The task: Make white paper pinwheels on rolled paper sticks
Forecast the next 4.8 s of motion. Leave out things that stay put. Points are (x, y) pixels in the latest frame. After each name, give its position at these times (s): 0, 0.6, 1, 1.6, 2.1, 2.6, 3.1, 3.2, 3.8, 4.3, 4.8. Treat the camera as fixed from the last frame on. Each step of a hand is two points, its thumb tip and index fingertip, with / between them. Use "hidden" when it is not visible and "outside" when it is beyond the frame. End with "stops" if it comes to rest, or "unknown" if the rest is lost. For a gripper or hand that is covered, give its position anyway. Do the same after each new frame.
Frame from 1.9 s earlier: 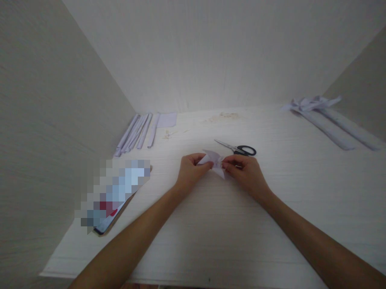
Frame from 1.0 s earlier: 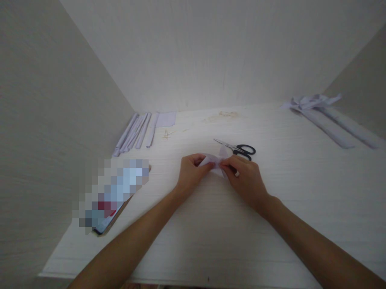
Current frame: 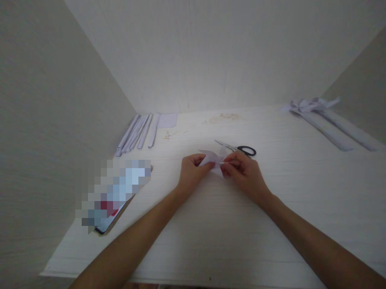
right hand: (224, 165)/(225, 165) (223, 164)/(223, 166) (223, 163)/(225, 168) (222, 163)/(224, 172) (221, 164)/(225, 171) (220, 166)/(222, 169) (220, 165)/(226, 177) (220, 163)/(225, 174) (227, 166)/(224, 160) (227, 170)/(226, 165) (228, 167)/(224, 162)

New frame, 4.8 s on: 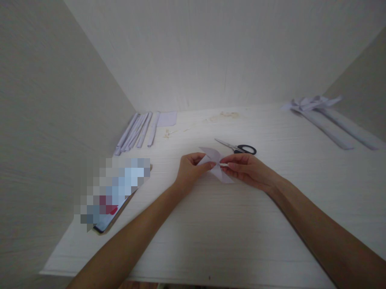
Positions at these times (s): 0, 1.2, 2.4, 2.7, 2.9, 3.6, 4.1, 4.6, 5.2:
left hand: (216, 163)/(214, 160) (215, 163)/(214, 159) (215, 161)/(213, 158) (216, 161)/(214, 159) (216, 161)/(215, 158) (208, 152)/(216, 156) (216, 157)/(222, 156) stops

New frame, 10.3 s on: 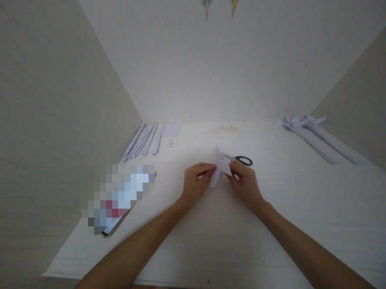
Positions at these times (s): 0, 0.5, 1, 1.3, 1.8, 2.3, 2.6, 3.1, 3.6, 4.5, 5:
left hand: (213, 170)/(218, 166) (212, 169)/(213, 157) (215, 169)/(218, 161) (214, 166)/(220, 162) (214, 167)/(221, 164) (213, 166)/(221, 164) (213, 166)/(220, 166) (213, 165)/(219, 164) (211, 165)/(213, 178) (213, 166)/(219, 171) (216, 170)/(222, 162)

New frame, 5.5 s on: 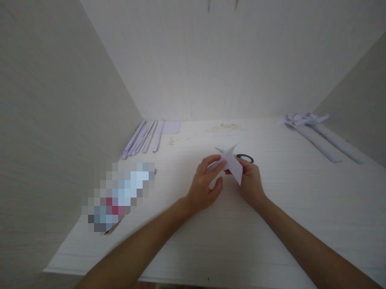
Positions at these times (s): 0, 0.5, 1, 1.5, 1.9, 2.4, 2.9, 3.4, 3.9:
white paper pinwheel: (229, 161) (229, 160) (229, 160) (229, 161) (230, 161) (229, 162) (220, 166) stops
right hand: (228, 166)/(223, 163) (228, 166)/(229, 173) (229, 166)/(229, 173) (230, 168)/(229, 172) (228, 169)/(229, 170) (228, 168)/(229, 171) (227, 165)/(226, 166) (227, 167)/(227, 171) (225, 168)/(224, 171)

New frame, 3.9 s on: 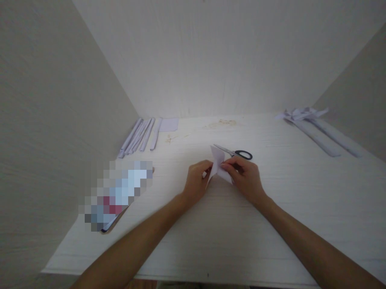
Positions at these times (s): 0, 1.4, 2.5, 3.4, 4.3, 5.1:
white paper pinwheel: (218, 165) (218, 169) (205, 159) (219, 170) (207, 160) (212, 162)
left hand: (215, 168)/(219, 174) (218, 173)/(221, 179) (212, 165)/(215, 168) (224, 175)/(226, 179) (213, 166)/(211, 166) (215, 164)/(215, 167)
right hand: (223, 165)/(223, 167) (222, 167)/(222, 169) (235, 154)/(235, 153) (228, 168)/(221, 160) (244, 151)/(244, 152) (236, 155)/(233, 156)

